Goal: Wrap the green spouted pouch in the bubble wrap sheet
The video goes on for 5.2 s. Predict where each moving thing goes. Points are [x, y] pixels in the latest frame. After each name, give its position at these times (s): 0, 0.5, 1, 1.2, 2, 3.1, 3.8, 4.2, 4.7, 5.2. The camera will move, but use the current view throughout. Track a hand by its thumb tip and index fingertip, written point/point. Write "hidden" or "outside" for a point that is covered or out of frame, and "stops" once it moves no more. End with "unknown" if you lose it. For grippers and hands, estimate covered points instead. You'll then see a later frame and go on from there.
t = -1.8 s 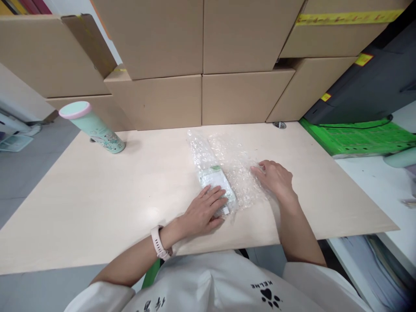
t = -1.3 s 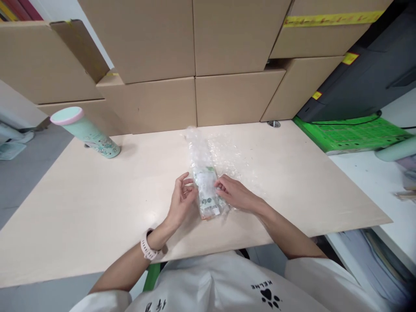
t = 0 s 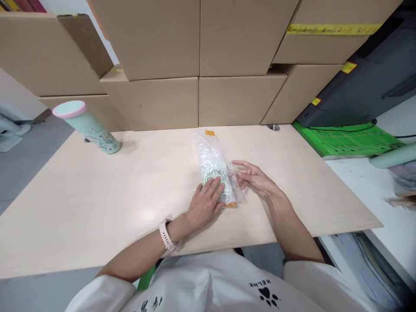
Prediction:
green spouted pouch: [215, 182] [219, 184] [212, 192] [218, 184] [210, 181] [210, 187] [205, 181] [205, 177] [195, 169] [196, 179]
clear bubble wrap sheet: [217, 169] [213, 168] [214, 195] [219, 187] [210, 181] [221, 168] [248, 156] [240, 167] stops
left hand: [223, 202]/[225, 185] [219, 195]/[219, 180] [181, 165]/[205, 161] [211, 186]/[208, 165] [215, 190]/[210, 168] [194, 174]/[187, 160] [184, 178]/[183, 161] [219, 204]/[221, 189] [187, 178]/[190, 161] [175, 185]/[173, 173]
right hand: [234, 173]/[231, 163] [221, 182]/[221, 175] [223, 193]/[217, 179] [224, 180]/[225, 173] [212, 185]/[206, 169] [251, 164]/[245, 162] [297, 151]/[292, 147] [232, 175]/[223, 174] [229, 182]/[221, 182] [214, 182]/[208, 175]

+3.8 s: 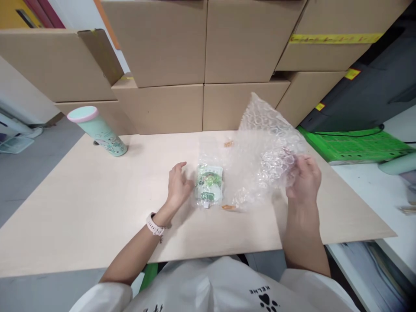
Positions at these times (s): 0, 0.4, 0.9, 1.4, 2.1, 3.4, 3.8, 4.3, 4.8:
green spouted pouch: [209, 185] [209, 181] [199, 173] [200, 182] [197, 182] [205, 187] [203, 186] [204, 186] [206, 189]
clear bubble wrap sheet: [252, 160] [244, 171] [246, 175] [245, 174] [242, 174] [223, 178] stops
left hand: [188, 181]/[188, 164] [224, 208]/[225, 193] [192, 181]/[195, 165] [180, 188]/[178, 176] [188, 184]/[180, 170] [207, 191]/[199, 175] [217, 207]/[228, 194] [221, 219]/[227, 202] [200, 196]/[195, 185]
right hand: [302, 155]/[298, 151] [236, 179]/[227, 178] [234, 186]/[225, 186] [218, 185]/[213, 179] [197, 197]/[194, 182] [209, 198]/[203, 193] [225, 198]/[221, 203] [246, 173]/[244, 177] [216, 193]/[212, 193]

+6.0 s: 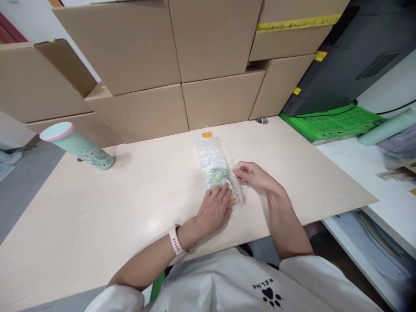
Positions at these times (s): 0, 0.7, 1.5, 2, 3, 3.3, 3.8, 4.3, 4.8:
green spouted pouch: [217, 180] [214, 181] [205, 204] [207, 178] [206, 180] [206, 168] [200, 191] [210, 181] [204, 178]
clear bubble wrap sheet: [217, 167] [213, 168] [200, 196] [210, 183] [207, 182] [206, 166] [205, 172] [213, 164] [243, 156]
left hand: [230, 208]/[234, 191] [228, 210]/[230, 194] [181, 170]/[189, 161] [203, 176]/[201, 171] [192, 175]/[190, 173] [194, 176]/[185, 164] [202, 180]/[197, 167] [220, 203]/[212, 173] [187, 182]/[181, 165]
right hand: [234, 169]/[239, 176] [225, 178]/[226, 173] [214, 198]/[213, 188] [217, 170]/[223, 166] [218, 169]/[220, 169] [221, 169]/[222, 157] [212, 180]/[210, 171] [234, 166]/[234, 159] [281, 152]/[285, 142]

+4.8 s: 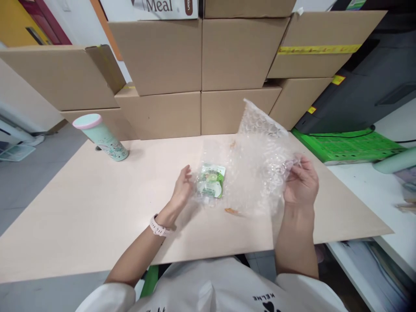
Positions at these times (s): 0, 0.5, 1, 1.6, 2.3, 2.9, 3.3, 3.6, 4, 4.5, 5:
green spouted pouch: [211, 181] [213, 181] [222, 184] [216, 184] [195, 192] [197, 189] [215, 187] [214, 184] [213, 187] [219, 186] [221, 187]
clear bubble wrap sheet: [252, 165] [250, 177] [242, 177] [241, 179] [239, 177] [240, 178] [240, 171] [241, 171] [245, 172] [242, 175] [242, 174]
left hand: [194, 183]/[190, 165] [200, 191]/[206, 182] [192, 192]/[187, 193] [185, 192]/[180, 174] [187, 191]/[183, 178] [187, 184]/[189, 184] [223, 211]/[228, 199] [224, 211]/[230, 202] [206, 192]/[199, 180] [221, 208]/[235, 193] [220, 203]/[222, 184]
right hand: [292, 165]/[297, 156] [231, 183]/[226, 185] [234, 181]/[234, 178] [218, 186]/[217, 171] [199, 195]/[196, 188] [202, 191]/[200, 185] [228, 188]/[224, 190] [229, 186]/[223, 186] [223, 193]/[218, 190] [228, 202]/[224, 202] [231, 190]/[225, 187]

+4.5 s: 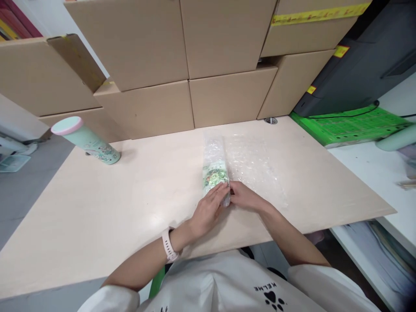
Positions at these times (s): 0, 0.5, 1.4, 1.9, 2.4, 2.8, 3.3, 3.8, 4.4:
green spouted pouch: [215, 182] [218, 183] [217, 184] [216, 184] [215, 185] [220, 186] [219, 194] [219, 175] [211, 174]
clear bubble wrap sheet: [239, 169] [239, 168] [222, 170] [216, 169] [215, 170] [219, 171] [221, 198] [221, 178] [212, 176]
left hand: [220, 204]/[232, 188] [218, 199]/[218, 180] [229, 210]/[243, 193] [228, 207]/[236, 207] [224, 203]/[229, 207] [237, 221]/[243, 210] [202, 180]/[207, 160] [214, 178]/[195, 160] [209, 180]/[212, 165]
right hand: [226, 198]/[222, 198] [228, 185]/[222, 182] [240, 178]/[237, 178] [229, 182]/[230, 188] [223, 184]/[226, 170] [222, 187]/[220, 183] [223, 194]/[221, 186] [230, 174]/[237, 168] [212, 188]/[209, 172]

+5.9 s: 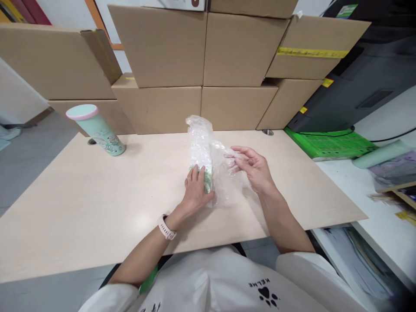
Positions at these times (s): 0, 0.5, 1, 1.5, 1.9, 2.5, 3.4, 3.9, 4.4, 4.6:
green spouted pouch: [202, 180] [202, 184] [194, 181] [183, 186] [186, 185] [187, 184] [214, 178] [215, 178] [212, 178] [222, 177]
clear bubble wrap sheet: [213, 162] [231, 164] [234, 168] [229, 169] [234, 169] [233, 169] [240, 164] [240, 166] [240, 169] [238, 170]
left hand: [214, 192]/[206, 167] [190, 183]/[189, 169] [183, 170]/[186, 170] [175, 186]/[173, 174] [185, 204]/[191, 185] [172, 187]/[168, 181] [221, 201]/[229, 194] [205, 185]/[197, 173] [211, 184]/[206, 172] [228, 199]/[228, 181]
right hand: [235, 157]/[232, 149] [269, 154]/[271, 143] [204, 187]/[193, 181] [213, 194]/[206, 183] [218, 195]/[212, 185] [198, 195]/[191, 182] [223, 177]/[221, 172] [224, 177]/[226, 179] [220, 181]/[214, 177] [216, 194]/[216, 187]

